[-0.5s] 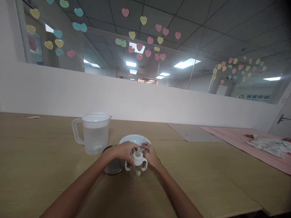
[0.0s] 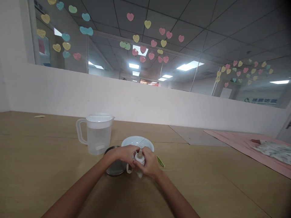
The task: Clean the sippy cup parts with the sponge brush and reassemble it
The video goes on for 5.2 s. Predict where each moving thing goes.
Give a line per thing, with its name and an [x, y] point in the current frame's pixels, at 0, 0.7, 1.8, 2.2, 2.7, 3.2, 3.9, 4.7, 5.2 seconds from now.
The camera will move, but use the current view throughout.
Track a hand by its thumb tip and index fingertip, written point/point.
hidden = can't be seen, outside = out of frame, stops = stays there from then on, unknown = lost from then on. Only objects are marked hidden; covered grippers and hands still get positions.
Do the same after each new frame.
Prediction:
white sippy cup lid with nipple: [140, 157] [139, 158] [139, 161] [147, 148] [153, 142] [146, 148] [144, 147] [137, 151] [134, 153]
left hand: [135, 170]/[140, 158] [134, 170]/[140, 156] [134, 172]/[143, 154] [135, 172]/[140, 157] [133, 172]/[143, 155] [135, 172]/[144, 156] [150, 154]/[151, 143] [135, 153]/[130, 153] [109, 117]/[107, 118]
right hand: [136, 161]/[140, 158] [138, 159]/[138, 156] [138, 168]/[136, 157] [144, 154]/[149, 143] [151, 143]/[155, 137] [145, 149]/[145, 145] [146, 147]/[144, 144] [143, 150]/[145, 152] [139, 157]/[141, 165]

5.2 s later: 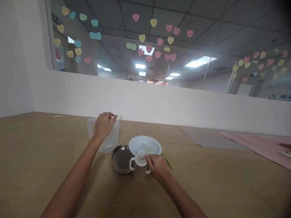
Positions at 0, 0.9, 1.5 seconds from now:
translucent plastic pitcher: [108, 134] [111, 131] [121, 130]
left hand: [117, 117]/[115, 117] [117, 127]/[107, 112] [130, 142]/[134, 120]

